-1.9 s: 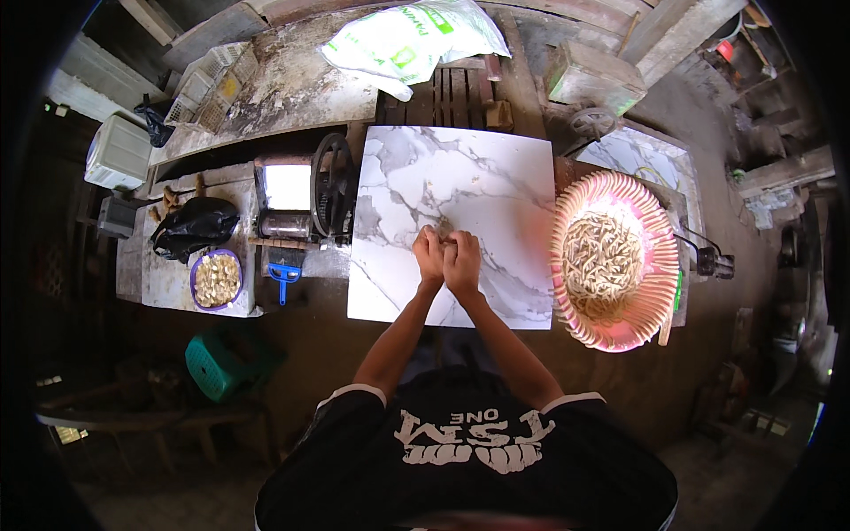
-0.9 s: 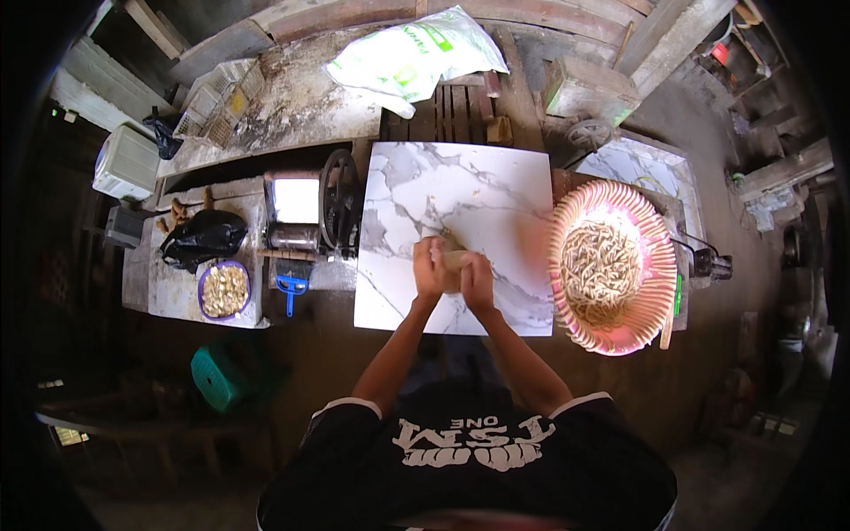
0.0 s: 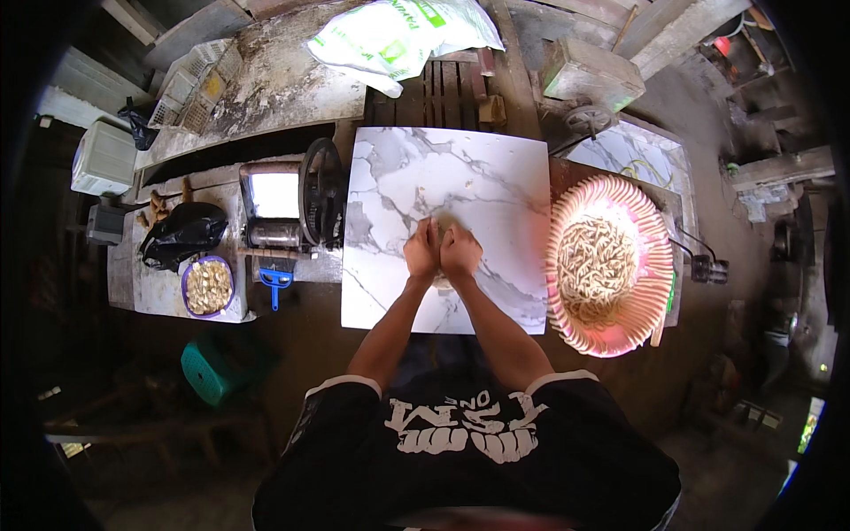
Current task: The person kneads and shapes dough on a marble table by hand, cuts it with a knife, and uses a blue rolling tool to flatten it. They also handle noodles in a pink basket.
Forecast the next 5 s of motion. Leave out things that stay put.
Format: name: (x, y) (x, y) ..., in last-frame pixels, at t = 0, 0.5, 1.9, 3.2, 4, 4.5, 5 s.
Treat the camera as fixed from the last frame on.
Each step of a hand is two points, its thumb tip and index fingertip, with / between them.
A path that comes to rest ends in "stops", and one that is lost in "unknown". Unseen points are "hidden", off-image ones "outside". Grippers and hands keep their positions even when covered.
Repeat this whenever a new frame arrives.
beige lump of dough: (442, 235) (442, 228) (442, 229) (441, 219) (432, 266) (434, 218) (432, 238)
left hand: (433, 227)/(430, 227) (436, 223)/(439, 234) (438, 224)/(438, 233) (431, 214)/(435, 225) (412, 259)/(423, 269) (421, 211)/(433, 219) (418, 238)/(430, 247)
right hand: (450, 239)/(450, 245) (451, 226)/(452, 226) (446, 235)/(449, 239) (447, 214)/(448, 225) (445, 264)/(440, 267) (442, 223)/(438, 209) (441, 227)/(438, 225)

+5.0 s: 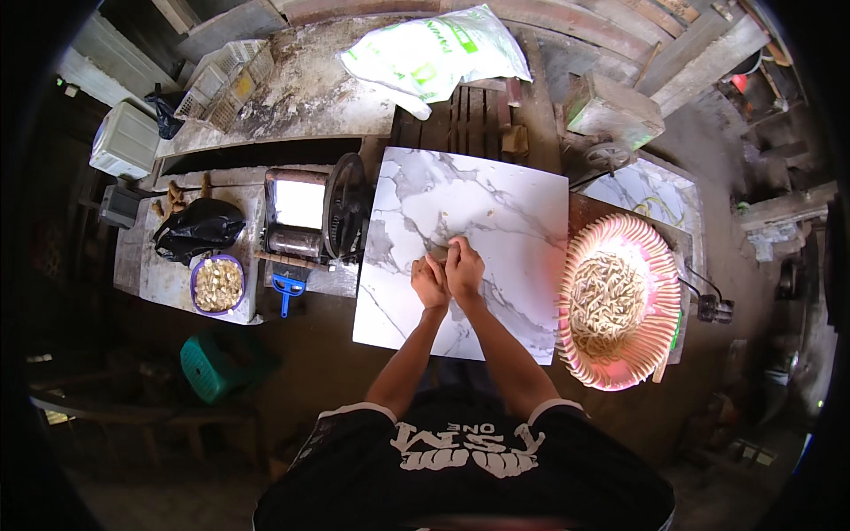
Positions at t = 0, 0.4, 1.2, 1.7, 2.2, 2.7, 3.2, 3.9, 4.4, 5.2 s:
beige lump of dough: (445, 260) (443, 248) (445, 254) (454, 265) (454, 244) (458, 258) (456, 254) (461, 260) (458, 256) (461, 287)
left hand: (432, 259)/(442, 269) (421, 245)/(435, 264) (438, 242)/(445, 259) (443, 249)/(448, 269) (452, 243)/(449, 252) (457, 264)/(454, 275) (447, 251)/(449, 266) (457, 258)/(454, 267) (446, 247)/(449, 253) (452, 286)/(450, 286)
right hand: (455, 250)/(452, 248) (455, 242)/(454, 244) (453, 264)/(452, 262) (461, 272)/(460, 276) (463, 248)/(461, 248) (467, 259)/(469, 261) (472, 249)/(471, 250) (471, 263)/(471, 261) (473, 257)/(473, 255) (467, 293)/(470, 291)

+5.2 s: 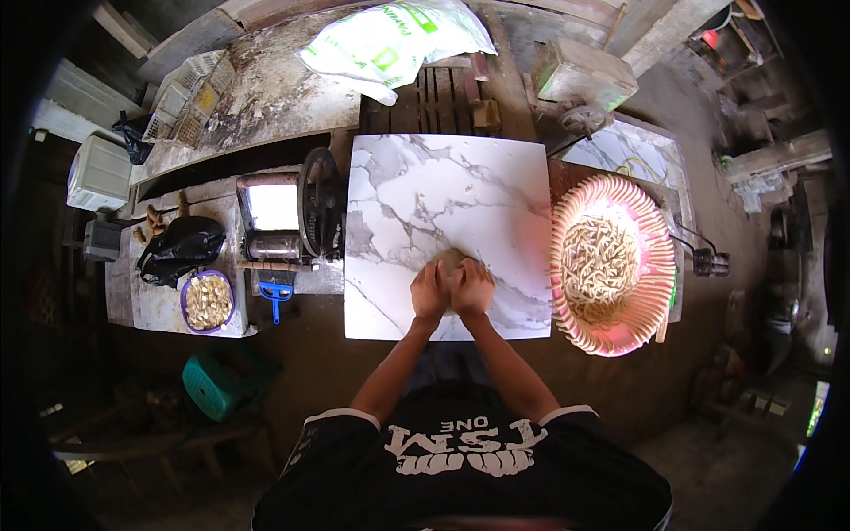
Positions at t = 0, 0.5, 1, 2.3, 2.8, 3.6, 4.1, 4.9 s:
beige lump of dough: (450, 269) (457, 245) (431, 234) (442, 218) (439, 239) (438, 230) (443, 244) (441, 250)
left hand: (441, 269)/(440, 270) (432, 221)/(436, 224) (417, 231)/(430, 240) (435, 212)/(437, 219) (431, 231)/(430, 242) (430, 221)/(435, 232) (432, 247)/(439, 258) (438, 241)/(434, 242)
right hand: (458, 275)/(460, 272) (483, 223)/(483, 225) (432, 221)/(437, 217) (453, 211)/(452, 215) (446, 231)/(444, 243) (440, 219)/(444, 225) (450, 245)/(453, 255) (451, 245)/(452, 239)

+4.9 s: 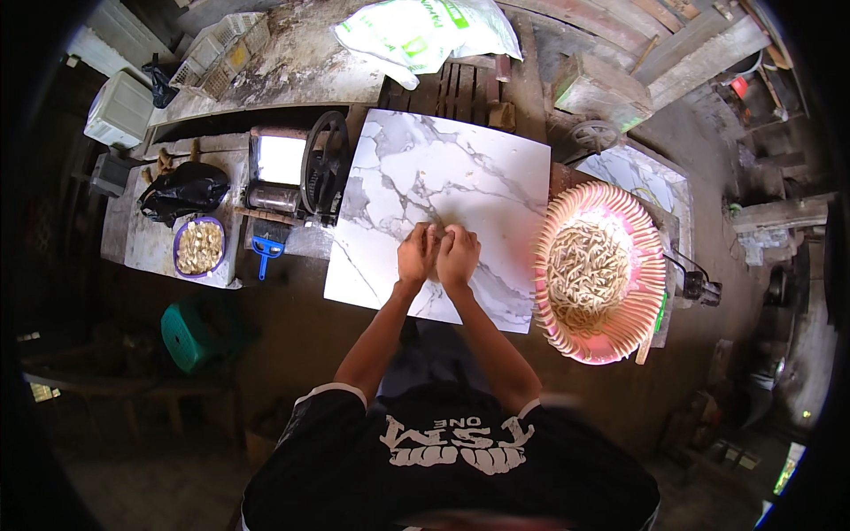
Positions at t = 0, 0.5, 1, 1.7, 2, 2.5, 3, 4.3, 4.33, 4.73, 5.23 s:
beige lump of dough: (437, 244) (440, 254) (431, 219) (425, 257) (429, 256) (426, 229) (429, 234) (422, 234) (420, 233) (421, 217) (452, 222)
left hand: (435, 234)/(431, 235) (439, 241)/(433, 240) (410, 211)/(425, 219) (417, 252)/(418, 255) (415, 246)/(414, 252) (416, 230)/(410, 225) (425, 240)/(404, 218) (416, 258)/(410, 235) (418, 261)/(413, 236) (399, 210)/(403, 200) (441, 211)/(435, 203)
right hand: (448, 241)/(450, 235) (450, 245)/(451, 245) (467, 209)/(461, 204) (427, 260)/(430, 260) (433, 249)/(439, 256) (440, 223)/(438, 215) (439, 236)/(441, 209) (434, 238)/(431, 213) (436, 249)/(429, 224) (440, 220)/(438, 207) (461, 210)/(469, 194)

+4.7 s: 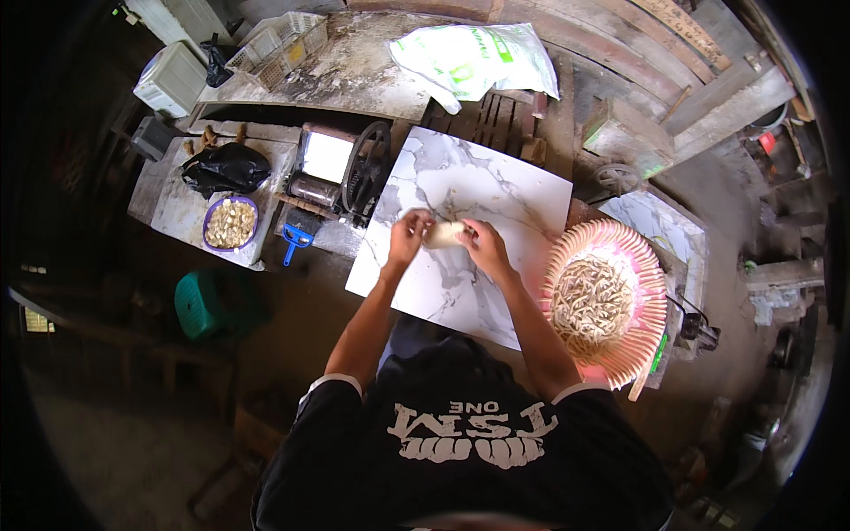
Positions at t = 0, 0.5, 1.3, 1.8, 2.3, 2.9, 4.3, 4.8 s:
beige lump of dough: (445, 235) (473, 245) (465, 271) (448, 254) (455, 245) (471, 250) (469, 244) (463, 241)
left hand: (426, 225)/(430, 216) (465, 233)/(460, 225) (452, 267)/(451, 255) (446, 265)/(439, 259) (448, 255)/(454, 238) (456, 254)/(460, 239) (459, 239)/(446, 213) (448, 225)/(435, 202)
right hand: (462, 242)/(463, 229) (484, 235)/(494, 221) (479, 264)/(497, 252) (456, 251)/(460, 235) (460, 257)/(459, 241) (479, 251)/(485, 240) (473, 248)/(501, 229) (484, 237)/(503, 218)

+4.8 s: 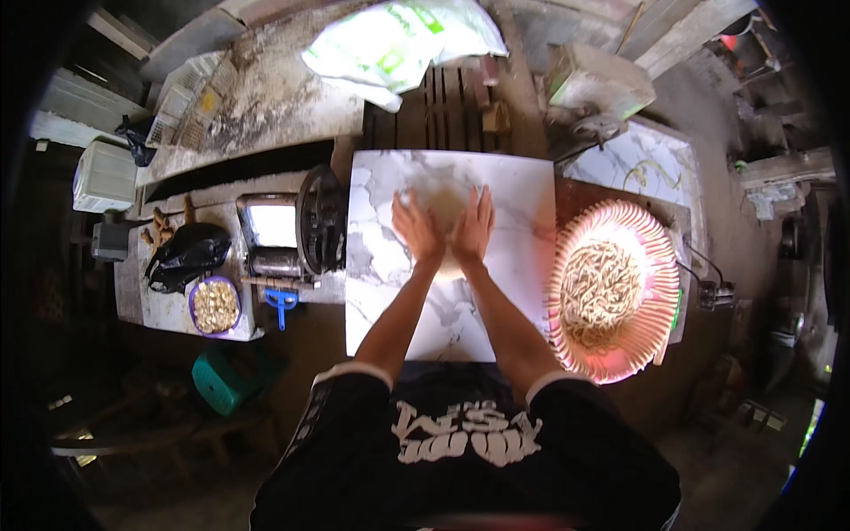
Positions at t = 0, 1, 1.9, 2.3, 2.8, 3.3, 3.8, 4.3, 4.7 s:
beige lump of dough: (448, 226) (434, 227) (433, 243) (446, 218) (454, 263) (464, 244) (454, 241) (455, 244) (451, 237)
left hand: (427, 214)/(406, 195) (422, 235)/(403, 207) (433, 242)/(423, 210) (432, 221)/(422, 200) (439, 257)/(442, 239) (452, 246)/(438, 219) (449, 240)/(452, 217) (454, 246)/(454, 230) (458, 227)/(442, 222)
right hand: (467, 215)/(481, 190) (449, 231)/(458, 201) (451, 254)/(459, 230) (457, 230)/(472, 210) (457, 261)/(477, 232) (473, 253)/(487, 241) (456, 246)/(468, 238) (458, 248)/(469, 242) (462, 235)/(469, 232)

